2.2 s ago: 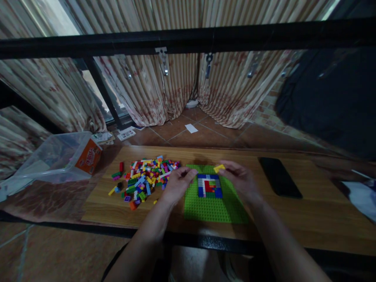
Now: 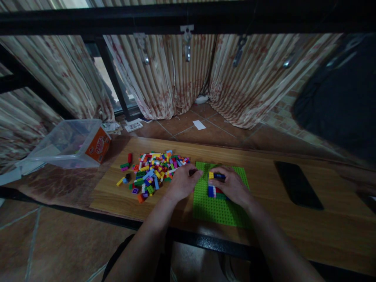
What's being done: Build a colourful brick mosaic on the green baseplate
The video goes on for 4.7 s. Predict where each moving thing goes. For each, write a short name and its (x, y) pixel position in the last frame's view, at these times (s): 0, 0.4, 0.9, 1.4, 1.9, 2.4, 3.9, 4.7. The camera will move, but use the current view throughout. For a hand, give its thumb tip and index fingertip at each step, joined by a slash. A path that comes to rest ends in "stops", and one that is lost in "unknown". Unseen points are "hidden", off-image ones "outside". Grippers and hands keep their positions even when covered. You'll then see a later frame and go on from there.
yellow brick: (211, 175) (215, 169) (232, 164) (215, 171) (203, 182) (203, 184) (197, 173) (198, 176)
purple brick: hidden (200, 166) (203, 171) (208, 172) (210, 178) (211, 176) (221, 175) (211, 176)
dark blue brick: hidden (195, 175) (196, 178) (202, 180) hidden hidden (194, 176) hidden
left hand: (203, 172)/(199, 179) (203, 165)/(202, 170) (201, 169)/(205, 169) (200, 166)/(210, 170) (207, 172)/(212, 175) (213, 172)/(212, 179) (197, 164)/(202, 168) (201, 171)/(203, 169)
right hand: (210, 180)/(209, 175) (214, 175)/(214, 168) (236, 166)/(232, 159) (214, 178)/(214, 166) (215, 180)/(210, 172) (214, 177)/(209, 175) (222, 175)/(219, 175) (212, 175)/(209, 174)

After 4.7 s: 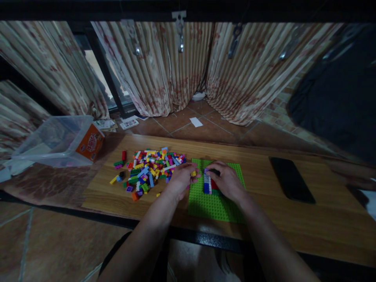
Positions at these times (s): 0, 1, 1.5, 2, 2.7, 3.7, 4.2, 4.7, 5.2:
yellow brick: (193, 173) (195, 169) (205, 172) (225, 165) (216, 172) (214, 171) stops
left hand: (196, 168)/(198, 166) (196, 169)/(198, 164) (205, 170)/(207, 166) (199, 166)/(200, 163) (202, 169)/(203, 167) (208, 184)/(213, 174) (207, 183)/(215, 175) (193, 157)/(203, 161) (192, 159)/(200, 163)
right hand: (207, 172)/(204, 171) (213, 169)/(210, 163) (207, 181)/(206, 166) (221, 171)/(222, 165) (218, 174)/(215, 171) (213, 173)/(211, 171) (213, 173)/(210, 170) (228, 161)/(222, 160) (227, 162)/(222, 162)

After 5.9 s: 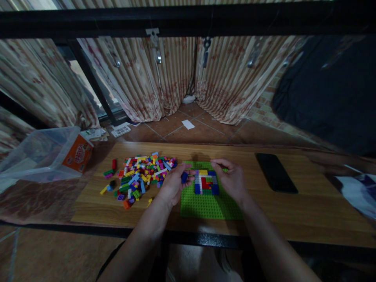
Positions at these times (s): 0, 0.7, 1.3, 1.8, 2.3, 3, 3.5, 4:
white, pink and orange brick cluster: hidden hidden hidden hidden hidden hidden (180, 174) (190, 169)
left hand: (185, 164)/(192, 166) (184, 163)/(192, 166) (165, 164)/(168, 167) (152, 180)/(159, 177) (158, 180)/(167, 173) (163, 173)/(164, 179) (177, 171)/(175, 178) (196, 172)/(195, 175)
right hand: (213, 163)/(209, 163) (212, 164)/(208, 164) (211, 166)/(207, 166) (207, 167)/(205, 167) (206, 168)/(204, 169) (203, 169)/(200, 170) (194, 172)/(191, 170) (196, 169)/(193, 168)

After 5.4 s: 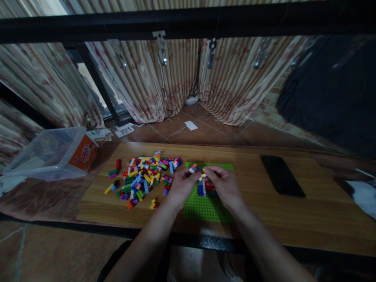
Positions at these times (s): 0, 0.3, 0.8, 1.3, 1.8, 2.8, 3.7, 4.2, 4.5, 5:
white, pink and orange brick cluster: (193, 168) (192, 169) (185, 166) (184, 166) (184, 166) (189, 168) (195, 169) (190, 167) stops
small pale yellow brick: (204, 175) (209, 174) (217, 172) (213, 174) (212, 174) hidden hidden hidden hidden hidden
small white brick: hidden hidden (194, 170) (194, 169) (194, 169) (198, 171) (203, 173) (212, 174) (212, 174) hidden
left hand: (202, 173)/(200, 176) (203, 175)/(201, 174) (194, 170)/(192, 169) (194, 170)/(192, 171) (194, 170)/(192, 171) (200, 173)/(197, 173) (203, 175)/(203, 174) (198, 172)/(196, 173) stops
right hand: (205, 168)/(204, 170) (204, 167)/(202, 169) (219, 172)/(215, 173) (214, 173)/(211, 175) (214, 172)/(210, 175) (215, 171)/(211, 170) (209, 173)/(204, 175) (214, 175)/(212, 177) (213, 175)/(211, 177) (216, 173)/(213, 172)

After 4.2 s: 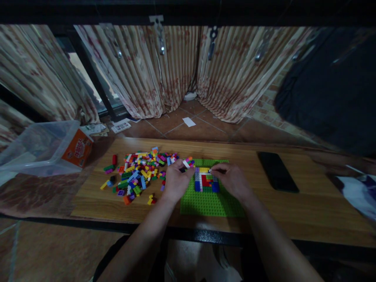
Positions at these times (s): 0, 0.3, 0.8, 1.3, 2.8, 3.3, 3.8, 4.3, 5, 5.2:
white, pink and orange brick cluster: (188, 163) (188, 163) (187, 163) (188, 163) (196, 168) (196, 168) (189, 165) stops
left hand: (196, 168)/(194, 169) (196, 168)/(194, 169) (195, 168)/(194, 168) (194, 168)/(195, 166) (206, 174)/(205, 173) (206, 173)/(204, 173) (199, 169)/(195, 172) stops
right hand: (212, 171)/(209, 173) (210, 171)/(208, 173) (213, 168)/(211, 168) (212, 165)/(212, 163) (203, 168)/(199, 169) (204, 168)/(199, 169) (219, 167)/(215, 169) (213, 168)/(210, 171) stops

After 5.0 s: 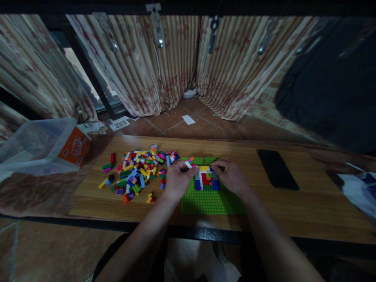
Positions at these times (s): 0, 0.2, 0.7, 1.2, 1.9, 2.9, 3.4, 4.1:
white, pink and orange brick cluster: (190, 163) (190, 163) (191, 164) (195, 165) (189, 162) (193, 164) (194, 164) (205, 169)
left hand: (199, 168)/(196, 171) (200, 169)/(196, 171) (202, 170)/(199, 170) (206, 171)/(204, 170) (199, 166)/(195, 168) (204, 171)/(201, 170) (205, 170)/(201, 173) (207, 170)/(207, 175)
right hand: (213, 166)/(209, 168) (213, 166)/(209, 169) (212, 166)/(207, 168) (203, 170)/(200, 170) (213, 168)/(211, 171) (209, 169)/(207, 168) (214, 169)/(211, 163) (207, 165)/(203, 165)

